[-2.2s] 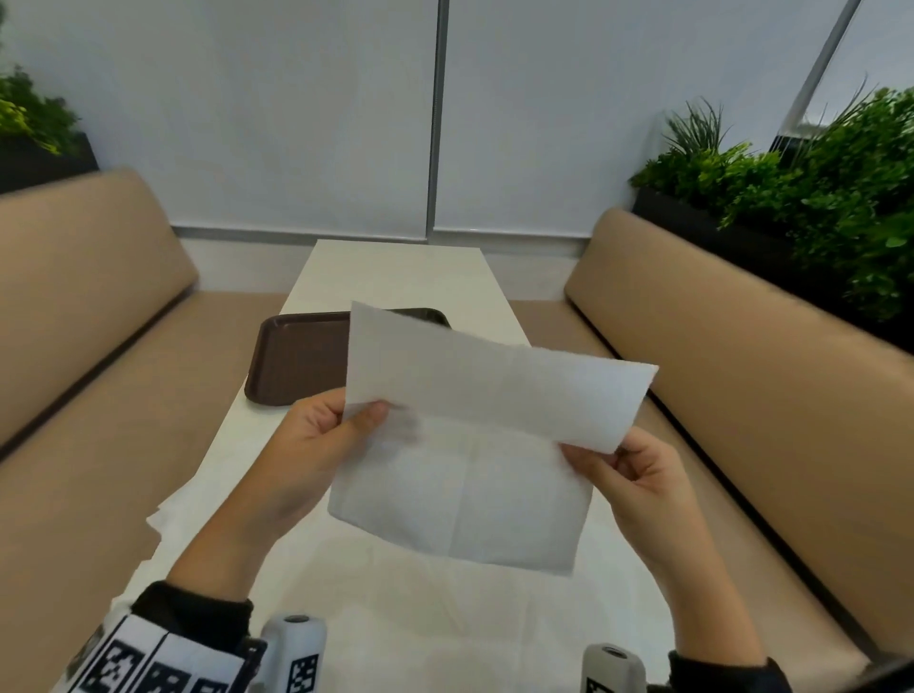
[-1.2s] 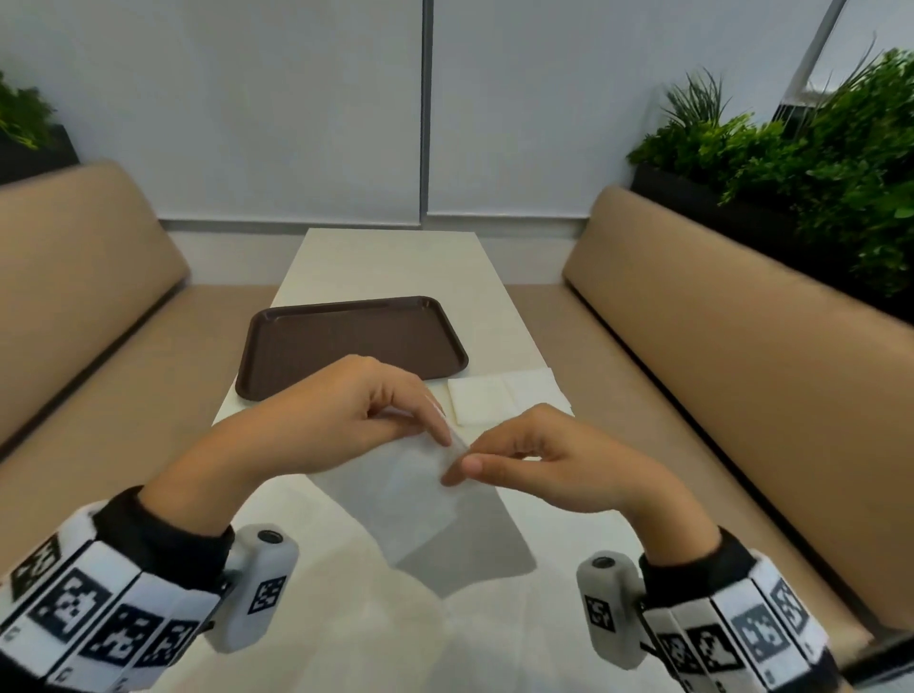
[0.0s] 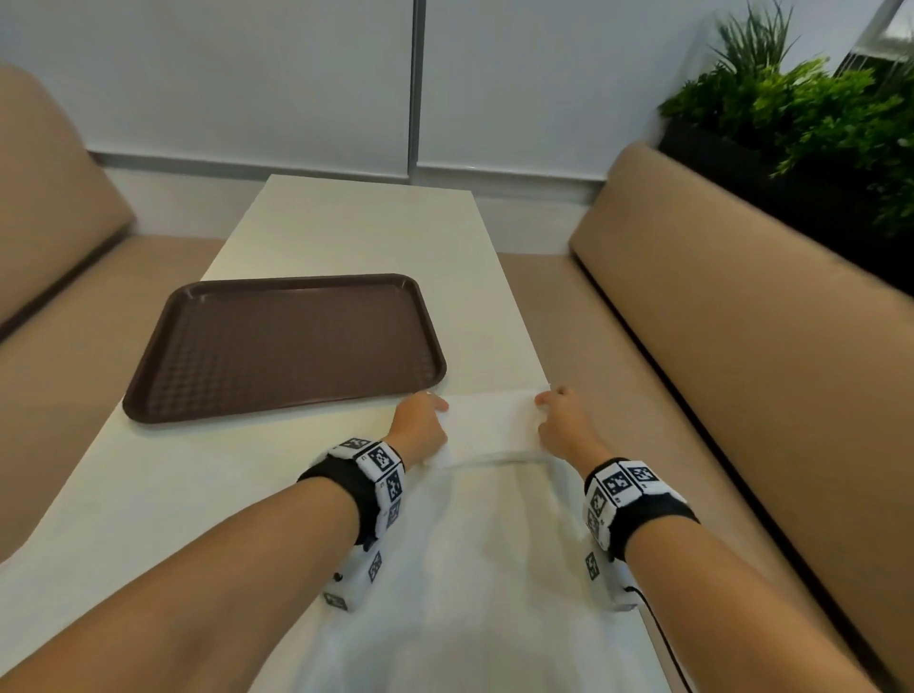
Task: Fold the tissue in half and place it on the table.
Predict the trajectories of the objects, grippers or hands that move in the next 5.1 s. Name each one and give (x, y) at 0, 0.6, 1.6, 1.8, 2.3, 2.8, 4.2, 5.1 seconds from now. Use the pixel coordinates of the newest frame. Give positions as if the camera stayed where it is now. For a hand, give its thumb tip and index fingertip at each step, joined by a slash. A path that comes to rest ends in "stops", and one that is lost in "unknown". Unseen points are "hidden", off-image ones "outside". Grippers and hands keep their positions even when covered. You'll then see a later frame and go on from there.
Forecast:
white paper tissue: hidden hidden hidden hidden outside outside outside (489, 426)
left hand: (437, 432)/(443, 406) (281, 502)/(299, 496) outside outside outside/(55, 523) outside (281, 627)/(277, 622) (435, 438)/(442, 411)
right hand: (553, 422)/(537, 406) (398, 594)/(430, 524) (394, 607)/(398, 507) (391, 558)/(402, 517) (263, 556)/(244, 518) outside/(562, 539) (510, 591)/(528, 567) (550, 419)/(537, 398)

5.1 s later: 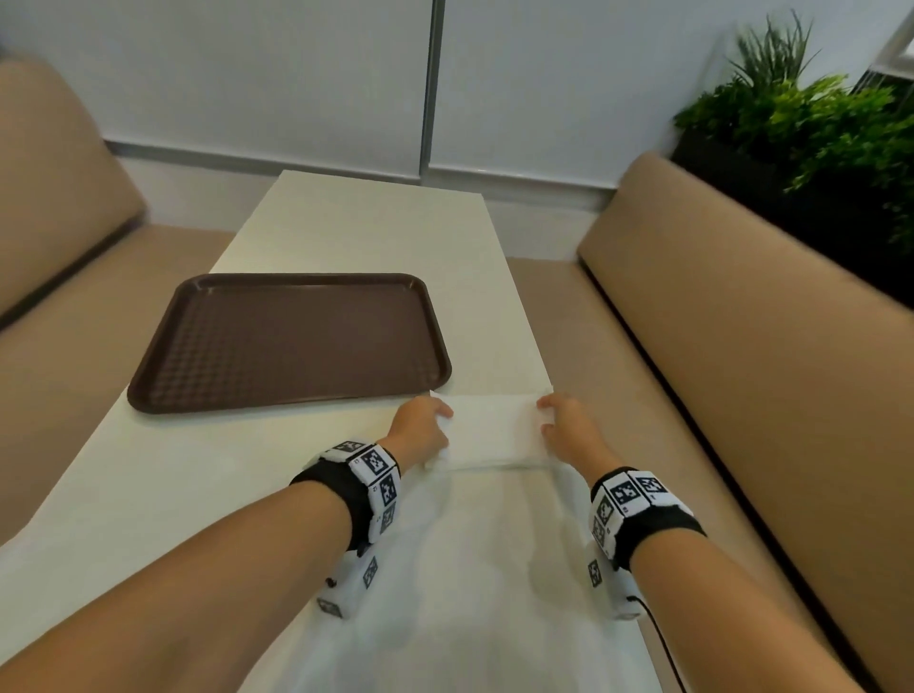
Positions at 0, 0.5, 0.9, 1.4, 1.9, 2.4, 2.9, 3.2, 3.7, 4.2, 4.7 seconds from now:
white paper tissue: hidden hidden hidden (471, 692) hidden outside outside outside (453, 523) (503, 412) (492, 430)
left hand: (438, 440)/(446, 414) (403, 422)/(409, 409) (212, 555)/(230, 543) (132, 647)/(147, 639) outside outside outside outside (417, 431)/(461, 409) (467, 425)/(454, 380) (452, 441)/(442, 416)
right hand: (555, 426)/(541, 404) (475, 516)/(505, 483) (470, 569)/(495, 555) (517, 582)/(553, 578) outside outside outside outside (501, 531)/(504, 440) (556, 415)/(545, 397) (546, 435)/(536, 405)

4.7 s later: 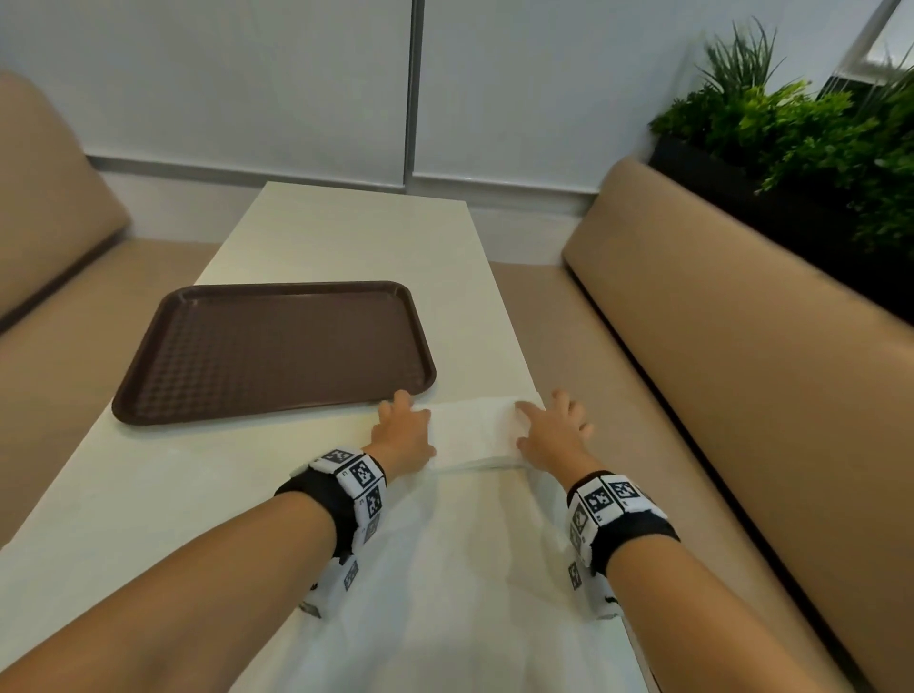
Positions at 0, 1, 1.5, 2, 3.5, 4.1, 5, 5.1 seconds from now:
white paper tissue: (476, 432) (440, 558) (440, 558) (440, 558) (440, 558) hidden hidden hidden
white paper tissue: hidden outside outside outside outside (477, 418) (487, 447) (487, 447)
left hand: (437, 444)/(427, 419) (206, 653)/(224, 622) outside/(318, 609) outside (152, 613)/(186, 614) (404, 415)/(417, 398) (357, 440)/(366, 430) (302, 476)/(317, 470)
right hand: (529, 435)/(519, 406) (538, 648)/(543, 673) (673, 680)/(579, 555) outside/(549, 631) outside (541, 412)/(537, 392) (409, 506)/(431, 483) (380, 539)/(422, 491)

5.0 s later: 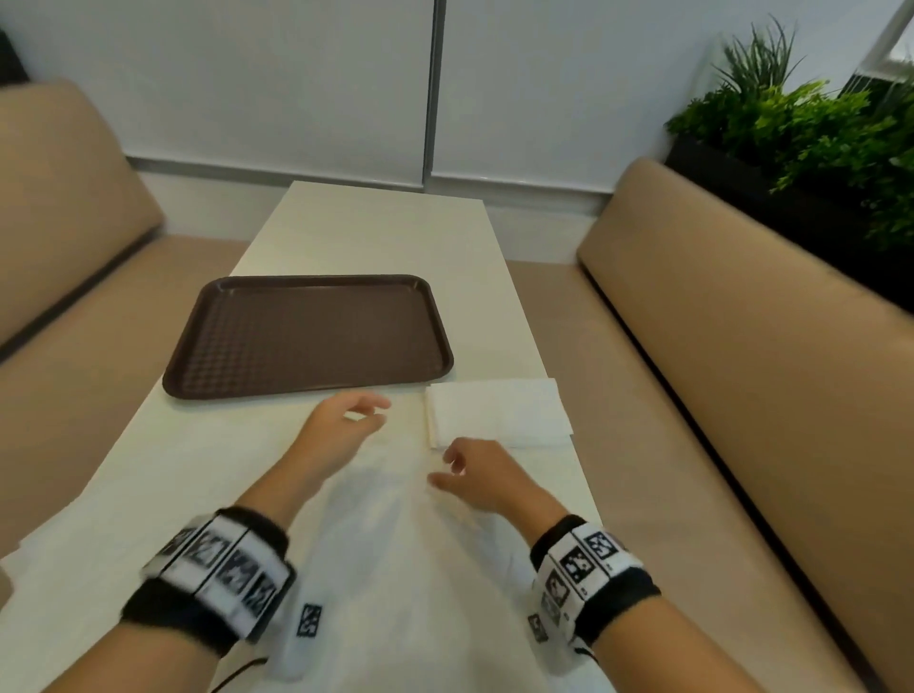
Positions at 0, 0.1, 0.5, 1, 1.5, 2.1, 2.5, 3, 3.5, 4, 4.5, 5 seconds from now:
white paper tissue: hidden hidden hidden (411, 549) (300, 554) outside outside outside (382, 609) (367, 597) outside outside
left hand: (382, 413)/(390, 404) (335, 441)/(349, 435) (187, 542)/(202, 531) (148, 585)/(166, 572) (210, 613)/(225, 392) (36, 649)/(180, 528) outside/(99, 520) (117, 646)/(183, 560) outside/(296, 519) outside/(369, 570) outside/(250, 612) outside/(189, 647)
right hand: (428, 476)/(448, 458) (401, 505)/(439, 466) (398, 517)/(434, 465) (408, 460)/(384, 461) (303, 479)/(249, 482) outside/(428, 502) outside/(497, 491) outside/(495, 497) (432, 623)/(465, 479) (431, 565)/(446, 478) outside outside

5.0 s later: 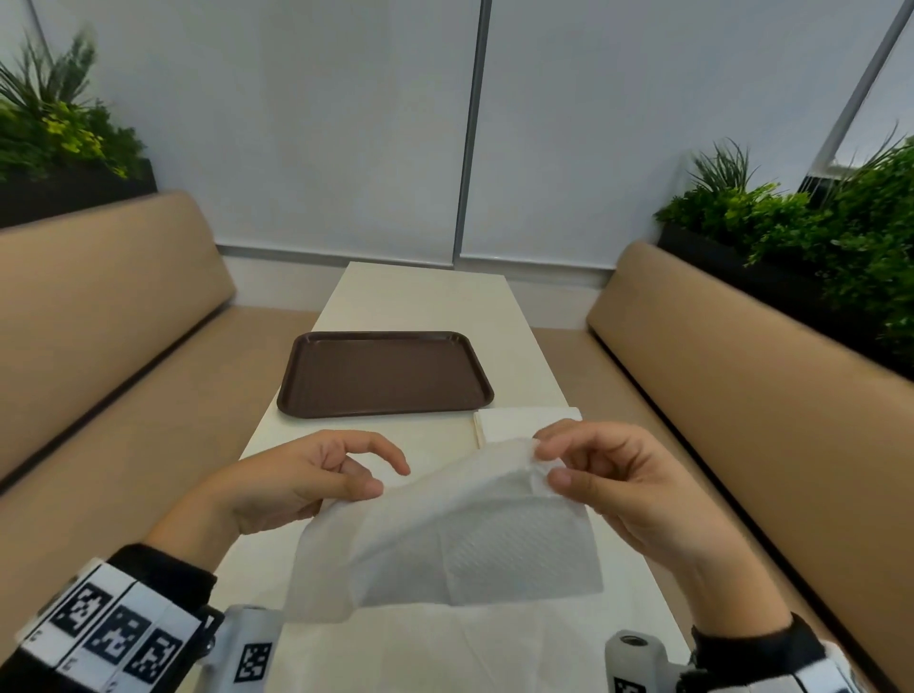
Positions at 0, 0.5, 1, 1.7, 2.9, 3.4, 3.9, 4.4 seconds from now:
white paper tissue: (450, 540) (353, 558) (301, 489) (335, 515) (472, 479) (489, 455) (533, 414) (528, 429)
left hand: (395, 495)/(408, 477) (392, 481)/(407, 469) (311, 385)/(331, 372) (244, 412)/(275, 389) (449, 456)/(435, 369) (435, 455)/(455, 441) (499, 424)/(492, 404) (498, 428)/(491, 412)
right hand: (560, 482)/(541, 451) (528, 578)/(482, 441) (518, 565)/(443, 497) (528, 466)/(528, 476) (484, 515)/(466, 435) (557, 471)/(555, 466) (587, 414)/(570, 405) (564, 430)/(562, 417)

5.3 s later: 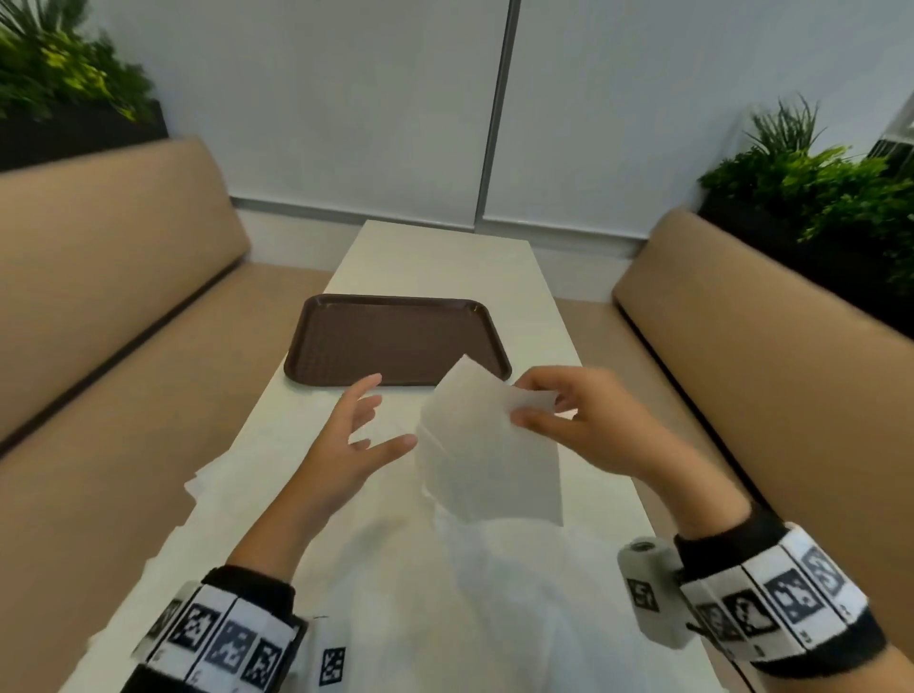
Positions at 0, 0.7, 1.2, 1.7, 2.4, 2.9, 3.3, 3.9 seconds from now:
white paper tissue: (490, 446) (503, 468) (500, 510) (470, 546) (553, 391) (548, 414) stops
left hand: (421, 430)/(386, 372) (444, 449)/(451, 422) (392, 479)/(421, 464) (454, 461)/(475, 466) (502, 387)/(505, 353) (513, 415)/(505, 385) (503, 403)/(505, 390) (378, 465)/(395, 459)
right hand: (512, 416)/(508, 413) (593, 481)/(582, 431) (613, 476)/(586, 477) (604, 533)/(561, 523) (605, 396)/(599, 387) (596, 417)/(584, 401) (556, 460)/(561, 443) (576, 529)/(580, 516)

